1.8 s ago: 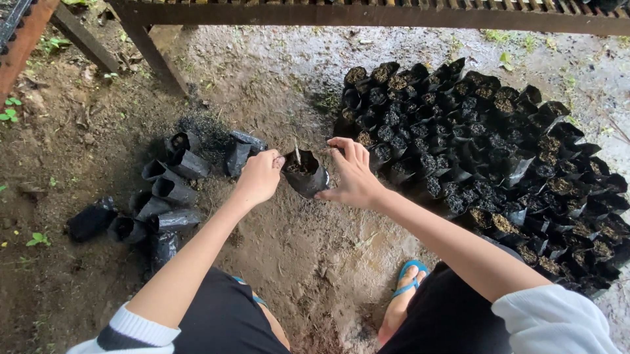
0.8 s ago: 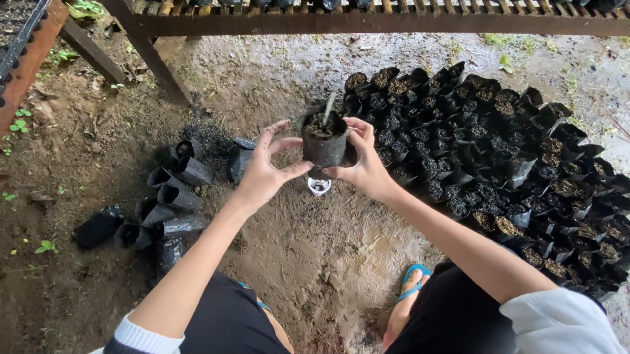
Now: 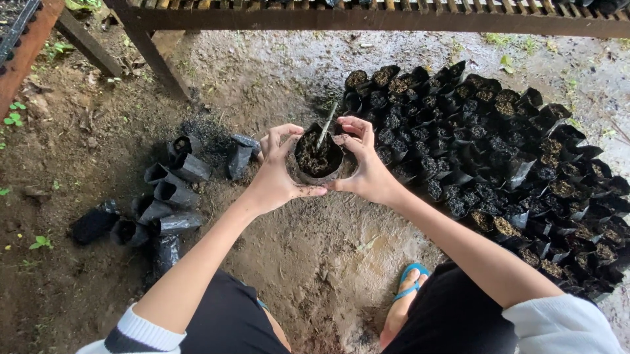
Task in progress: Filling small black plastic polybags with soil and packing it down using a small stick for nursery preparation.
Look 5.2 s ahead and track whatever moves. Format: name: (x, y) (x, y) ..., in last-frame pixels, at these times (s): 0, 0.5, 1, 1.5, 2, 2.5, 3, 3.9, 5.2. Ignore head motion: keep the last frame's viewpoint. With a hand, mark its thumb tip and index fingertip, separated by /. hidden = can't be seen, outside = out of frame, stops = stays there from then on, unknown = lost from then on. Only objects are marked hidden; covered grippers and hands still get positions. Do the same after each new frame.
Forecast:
small thin stick: (327, 125) (327, 125) (320, 140) (328, 149) (328, 157) (330, 154) (344, 150) (329, 155) (333, 149)
left hand: (328, 192)/(309, 140) (324, 186)/(306, 141) (313, 187)/(297, 148) (322, 186)/(307, 152) (323, 186)/(308, 155) (326, 185)/(309, 158) (321, 187)/(302, 159) (323, 179)/(306, 153) (319, 178)/(300, 152)
right hand: (322, 191)/(332, 147) (316, 192)/(332, 148) (346, 145)/(343, 122) (347, 142)/(362, 146) (341, 153)/(351, 157) (329, 155)/(343, 154) (334, 154)/(340, 151) (338, 154)/(348, 157) (365, 140)/(370, 141)

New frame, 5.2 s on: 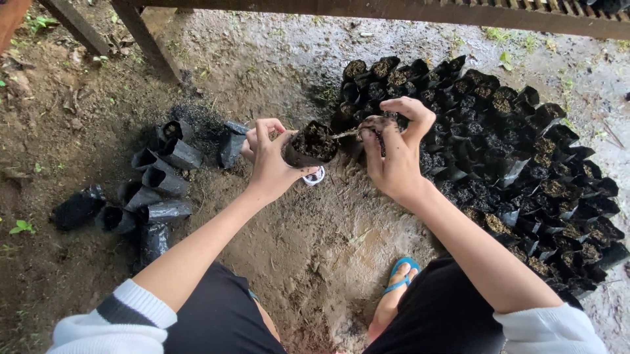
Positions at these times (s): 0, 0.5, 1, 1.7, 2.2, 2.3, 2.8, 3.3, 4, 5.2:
small thin stick: (345, 134) (342, 139) (341, 140) (337, 140) (327, 141) (325, 141) (332, 148) (339, 139) (338, 138) (347, 134)
left hand: (316, 168)/(298, 139) (323, 171)/(307, 146) (329, 178)/(305, 152) (323, 176)/(299, 155) (325, 174)/(307, 153) (325, 173)/(305, 154) (324, 171)/(309, 150) (324, 168)/(306, 148) stops
right hand: (366, 129)/(371, 131) (357, 132)/(365, 136) (357, 130)/(362, 134) (349, 131)/(364, 135) (346, 137)/(357, 138) (341, 140)/(350, 143) (337, 148)/(345, 153) (353, 128)/(362, 134) (347, 131)/(357, 138) (375, 125)/(383, 134)

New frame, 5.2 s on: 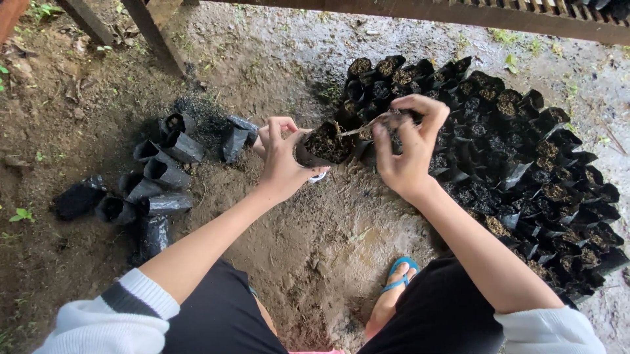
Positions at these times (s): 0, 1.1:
soil-filled black polybag: (324, 146) (333, 160)
small thin stick: (352, 131) (374, 129)
left hand: (328, 165)/(310, 142) (332, 184)/(319, 155)

